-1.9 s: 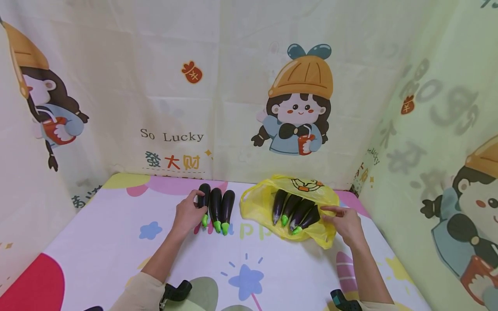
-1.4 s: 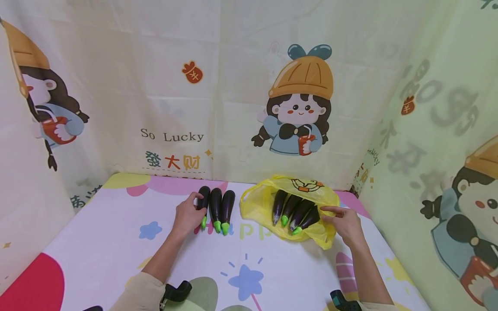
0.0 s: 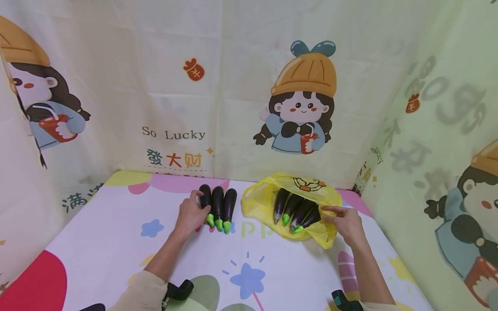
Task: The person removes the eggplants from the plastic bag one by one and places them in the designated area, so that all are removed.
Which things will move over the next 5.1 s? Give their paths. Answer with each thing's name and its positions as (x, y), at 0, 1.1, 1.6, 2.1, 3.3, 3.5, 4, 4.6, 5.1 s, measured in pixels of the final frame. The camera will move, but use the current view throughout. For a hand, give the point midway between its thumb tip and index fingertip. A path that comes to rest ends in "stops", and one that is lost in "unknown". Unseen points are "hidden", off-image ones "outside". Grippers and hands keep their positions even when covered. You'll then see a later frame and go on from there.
purple eggplant with green stem: (206, 203) (215, 198) stops
left hand: (203, 203) (221, 202) (246, 206) (270, 208) (287, 200) (287, 203) (287, 203) (286, 200) (282, 201)

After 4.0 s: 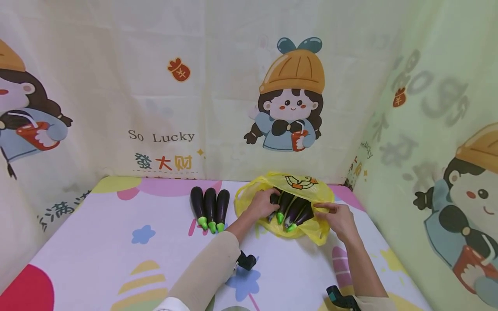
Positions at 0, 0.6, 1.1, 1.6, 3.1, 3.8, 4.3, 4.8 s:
purple eggplant with gray stem: (274, 203) (272, 201) (269, 201) (268, 205) (244, 208) (227, 206) (211, 198) (200, 197)
left hand: (279, 202) (278, 199) (275, 200) (274, 207) (249, 212) (231, 210) (215, 202) (203, 199)

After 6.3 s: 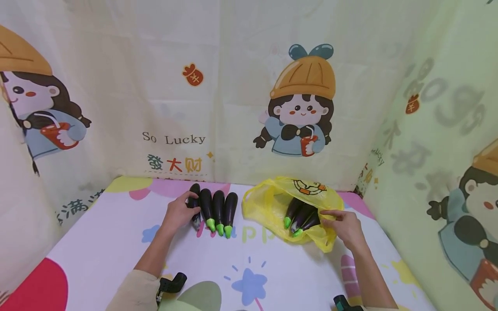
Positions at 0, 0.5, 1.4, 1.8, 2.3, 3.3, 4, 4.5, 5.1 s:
left hand: (195, 205) (196, 204) (193, 201) (194, 197) (212, 202) (260, 214) (280, 212) (290, 210) (299, 212)

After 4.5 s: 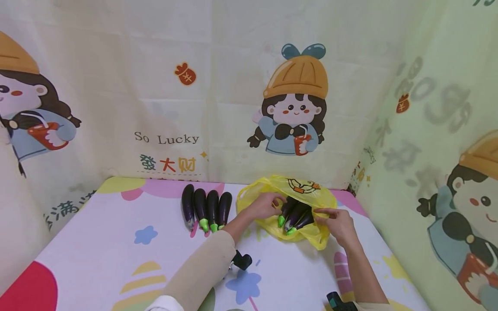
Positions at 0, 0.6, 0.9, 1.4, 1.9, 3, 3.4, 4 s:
purple eggplant with green stem: (287, 209) (285, 209) (286, 210) (285, 209) (280, 209) (270, 215) (263, 217) (249, 216)
left hand: (284, 209) (293, 210) (294, 211) (290, 211) (286, 211) (274, 223) (267, 226) (251, 225)

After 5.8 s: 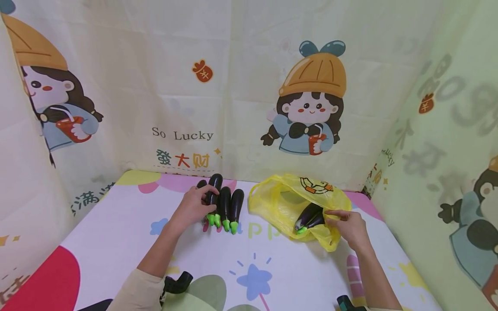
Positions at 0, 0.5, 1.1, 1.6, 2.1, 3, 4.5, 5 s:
purple eggplant with green stem: (212, 195) (200, 193) (192, 194) (189, 198) stops
left hand: (214, 202) (201, 198) (194, 199) (191, 202) (191, 202) (190, 199) (225, 200) (278, 211)

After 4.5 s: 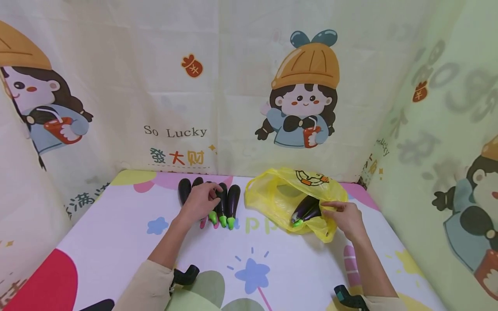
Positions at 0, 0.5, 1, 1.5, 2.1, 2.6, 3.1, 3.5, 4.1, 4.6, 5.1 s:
purple eggplant with gray stem: (302, 208) (302, 208) (302, 208) (304, 208) (305, 207) (305, 207) (302, 205) (299, 204) (295, 205) (287, 207) (279, 212)
left hand: (220, 197) (274, 206) (299, 208) (309, 207) (313, 211) (310, 211) (307, 209) (303, 209) (297, 211) (291, 214) (283, 220)

